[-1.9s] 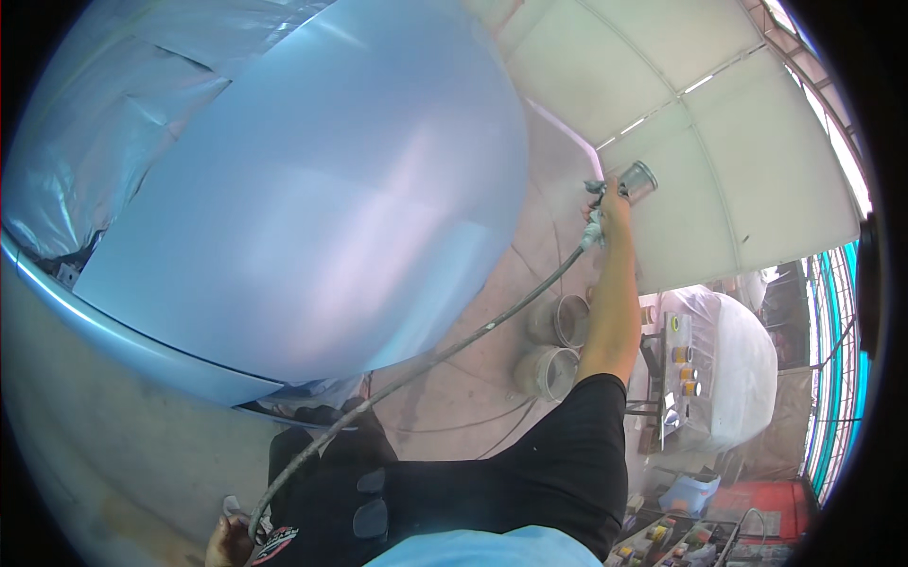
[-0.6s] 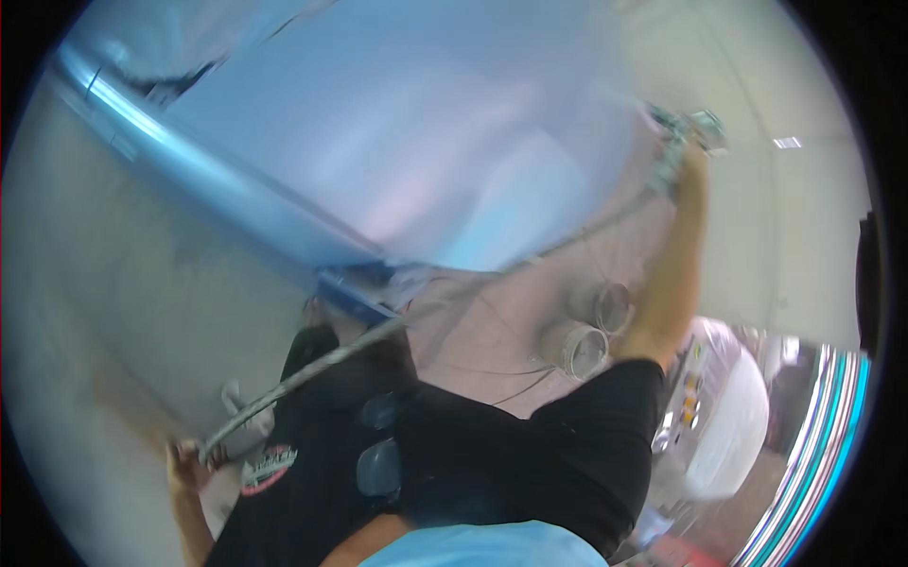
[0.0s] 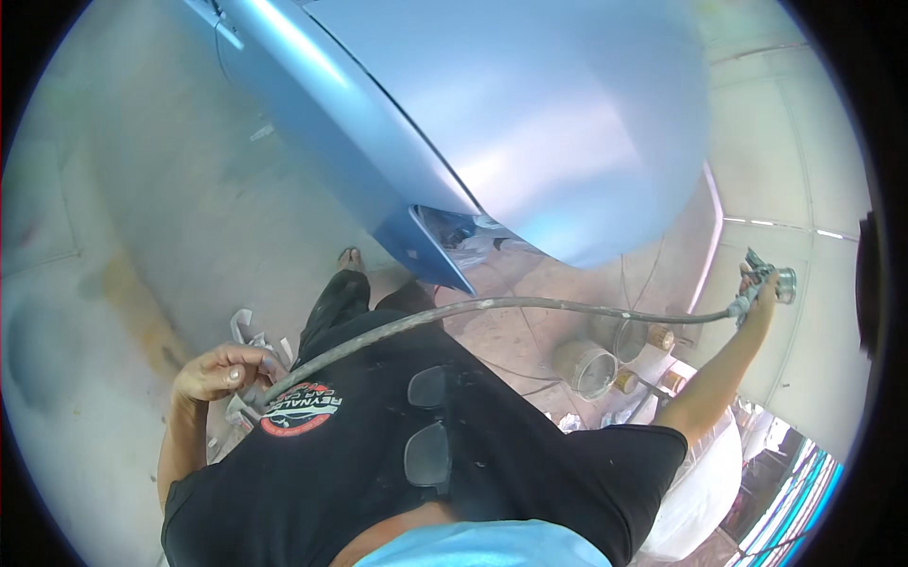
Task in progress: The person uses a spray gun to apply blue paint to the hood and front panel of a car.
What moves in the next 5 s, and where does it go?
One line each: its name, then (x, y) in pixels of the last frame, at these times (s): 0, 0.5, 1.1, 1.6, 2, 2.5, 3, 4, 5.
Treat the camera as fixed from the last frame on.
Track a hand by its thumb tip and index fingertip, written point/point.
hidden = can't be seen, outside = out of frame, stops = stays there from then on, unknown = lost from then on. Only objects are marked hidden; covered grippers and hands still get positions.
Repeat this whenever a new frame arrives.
metal spray gun with paint cup: (766, 279) (752, 159) (731, 118) (725, 276) (741, 243) outside (731, 187) (740, 188) (718, 261)
paint-stained air hose: (490, 303) (490, 248) (439, 200) (529, 291) (492, 275) (363, 159) (437, 232) (421, 233) (473, 273)
left hand: (240, 370)/(287, 367) (213, 384)/(236, 367) (183, 387)/(201, 372) (296, 341)/(315, 340) (222, 335)/(251, 335) (145, 358)/(160, 350) (178, 349)/(197, 343) (154, 315)/(170, 322) (195, 342)/(212, 349)
right hand: (775, 271)/(753, 266) (751, 148)/(730, 147) (734, 106)/(706, 109) (727, 271)/(710, 268) (741, 235)/(722, 236) outside (732, 185)/(709, 186) (741, 181)/(719, 182) (720, 263)/(697, 261)

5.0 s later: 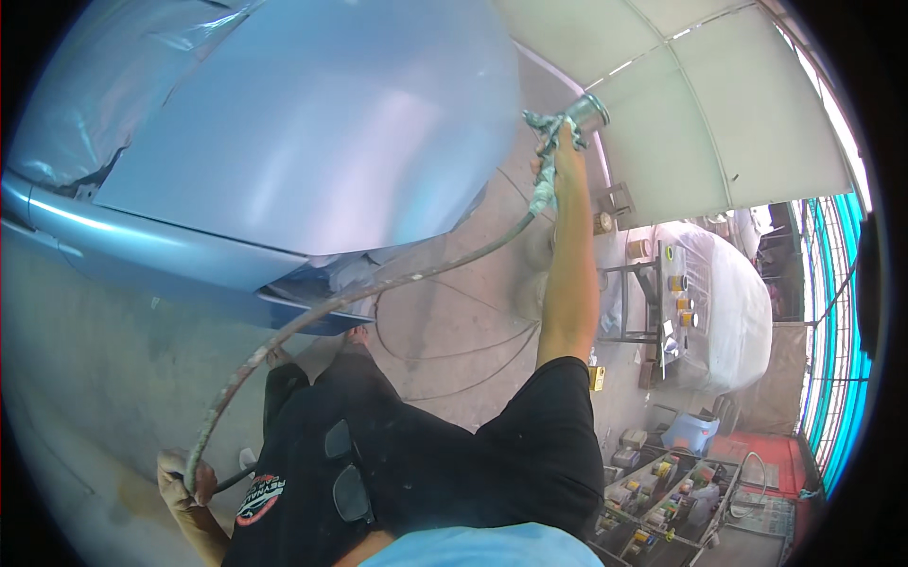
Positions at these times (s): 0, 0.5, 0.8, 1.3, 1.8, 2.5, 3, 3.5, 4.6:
metal spray gun with paint cup: (566, 123) (591, 166) (507, 60) outside (553, 137) (568, 172) (265, 36) (430, 124) (469, 119)
paint-stained air hose: (340, 301) (371, 306) (252, 309) (151, 305) (297, 313) (302, 336) (141, 326) (190, 339) (194, 326)
left hand: (171, 487)/(191, 487) (191, 473)/(214, 466) (138, 485)/(147, 484) (125, 519)/(127, 513) (159, 489)/(175, 486) (146, 482)/(165, 486) (103, 506)/(104, 501) (109, 502)/(114, 499) (108, 477)/(113, 475)
right hand: (569, 123)/(548, 138) (587, 158)/(569, 173) (510, 56)/(490, 84) outside/(261, 21) (556, 145)/(533, 160) (565, 174)/(545, 188) (250, 29)/(247, 72) (435, 129)/(406, 157) (465, 118)/(444, 151)

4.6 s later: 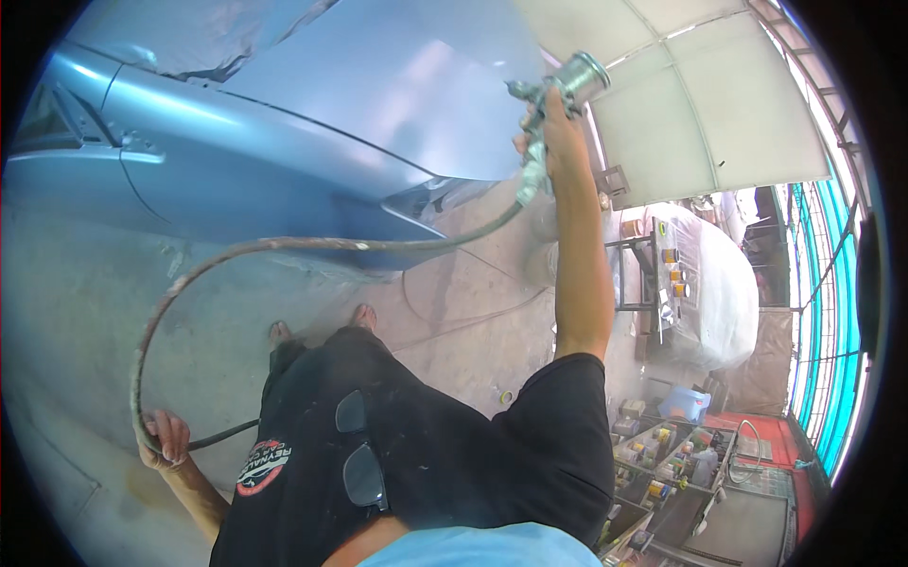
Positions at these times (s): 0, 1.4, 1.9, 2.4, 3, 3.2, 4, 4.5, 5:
metal spray gun with paint cup: (558, 89) (595, 214) (514, 85) (356, 66) (588, 204) (595, 224) (281, 83) (526, 182) (588, 214)
paint-stained air hose: (284, 244) (389, 293) (248, 290) (190, 277) (360, 302) (375, 310) (180, 275) (283, 308) (377, 306)
left hand: (148, 435)/(156, 431) (223, 444)/(243, 429) (126, 449)/(137, 441) (105, 462)/(106, 455) (197, 451)/(219, 440) (218, 448)/(236, 433) (120, 461)/(125, 447) (144, 445)/(157, 435) (227, 439)/(243, 429)
right hand: (557, 88)/(535, 109) (588, 205)/(573, 214) (509, 88)/(492, 118) (333, 17)/(332, 64) (588, 199)/(567, 211) (592, 212)/(575, 223) (271, 36)/(269, 91) (529, 197)/(502, 215) (584, 213)/(564, 222)

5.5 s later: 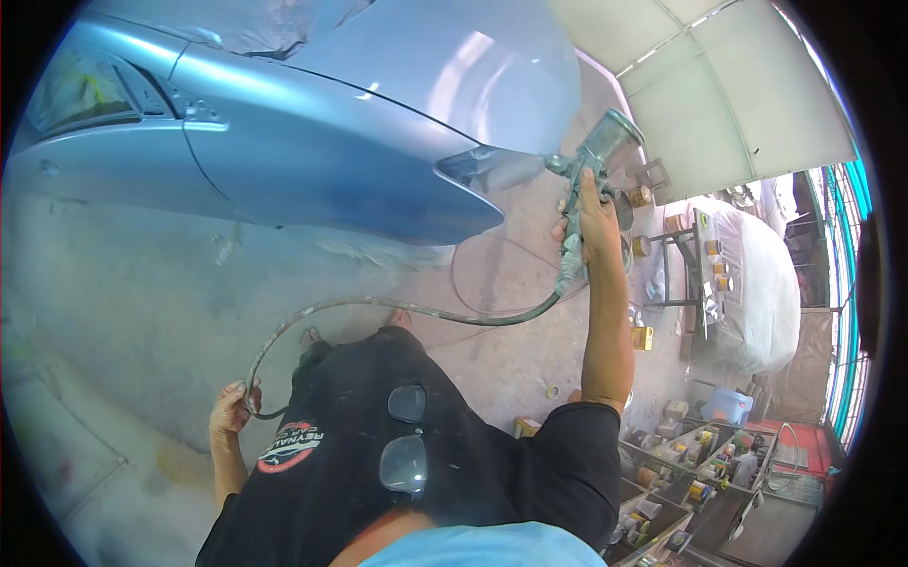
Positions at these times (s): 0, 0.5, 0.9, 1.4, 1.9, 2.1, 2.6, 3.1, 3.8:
metal spray gun with paint cup: (590, 160) (264, 76) (233, 269) (273, 301) (296, 294) (307, 294) (313, 328) (322, 300) (335, 70)
paint-stained air hose: (383, 302) (296, 291) hidden hidden hidden hidden (347, 306) (361, 298) (361, 332)
left hand: (242, 386)/(258, 385) (234, 391)/(244, 390) (253, 386)/(254, 392) (268, 396)/(265, 401) (258, 403)/(251, 407) (214, 368)/(216, 378) (283, 414)/(279, 412) (259, 367)/(263, 370) (308, 339)/(313, 344)
right hand: (591, 168)/(573, 192) (236, 104)/(258, 115) (255, 342)/(262, 305) (315, 365)/(311, 335) (340, 352)/(332, 335) (345, 349)/(335, 338) (350, 366)/(342, 356) (353, 345)/(346, 337) (319, 96)/(315, 122)

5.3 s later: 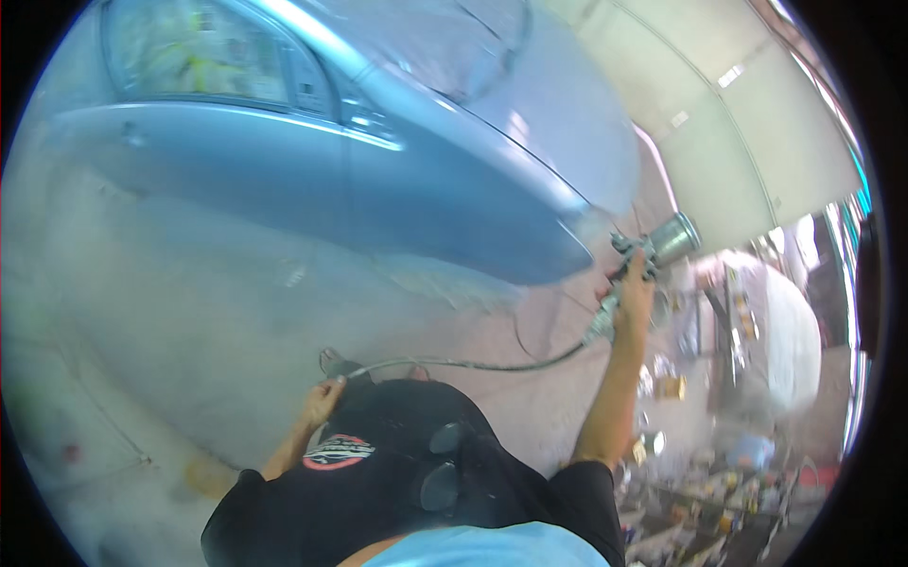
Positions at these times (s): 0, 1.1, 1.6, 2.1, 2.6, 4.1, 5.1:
metal spray gun with paint cup: (648, 252) hidden (408, 85) outside outside (624, 317) (315, 170)
paint-stained air hose: (461, 363) (174, 155) (313, 304) (219, 200) (232, 225) (409, 360) (205, 259)
left hand: (340, 378)/(337, 399) (120, 281)/(128, 309) (214, 323)/(212, 346) (166, 296)/(171, 322) (170, 310)/(174, 335) (275, 365)/(272, 385) (86, 229)/(89, 227)

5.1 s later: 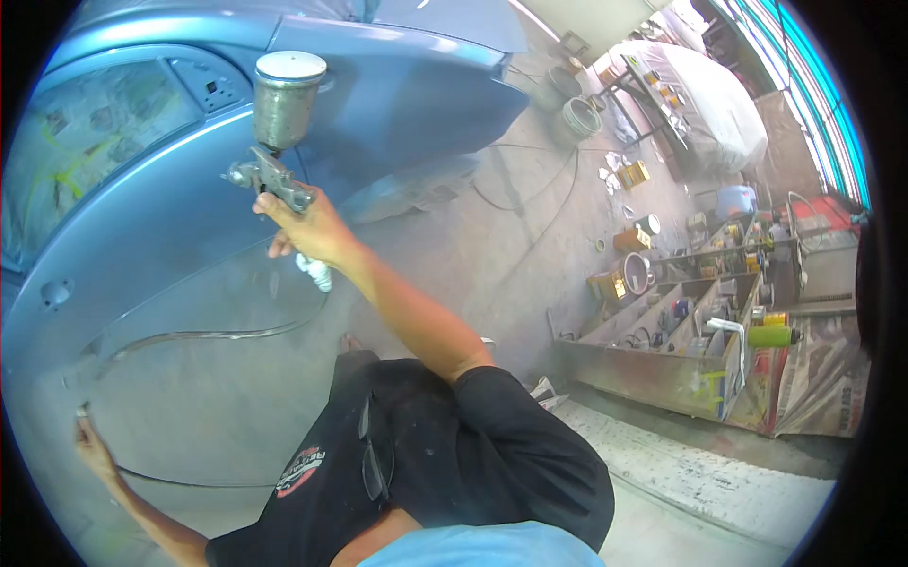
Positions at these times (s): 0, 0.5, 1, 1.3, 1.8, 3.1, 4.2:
metal spray gun with paint cup: (277, 146) (540, 106) (585, 121) (577, 111) (522, 105) (614, 284) (633, 162)
paint-stained air hose: (199, 335) (493, 244) (571, 188) (564, 211) (464, 266) (460, 288) (594, 143)
left hand: (87, 422)/(88, 418) (342, 377)/(347, 404) (394, 338)/(400, 359) (387, 340)/(391, 360) (360, 362)/(367, 377) (389, 316)/(366, 322) (516, 200)/(506, 208)
right hand: (264, 195)/(262, 192) (545, 112)/(520, 127) (582, 117)/(566, 129) (579, 118)/(565, 131) (511, 123)/(502, 131) (605, 288)/(596, 291) (630, 180)/(627, 184)

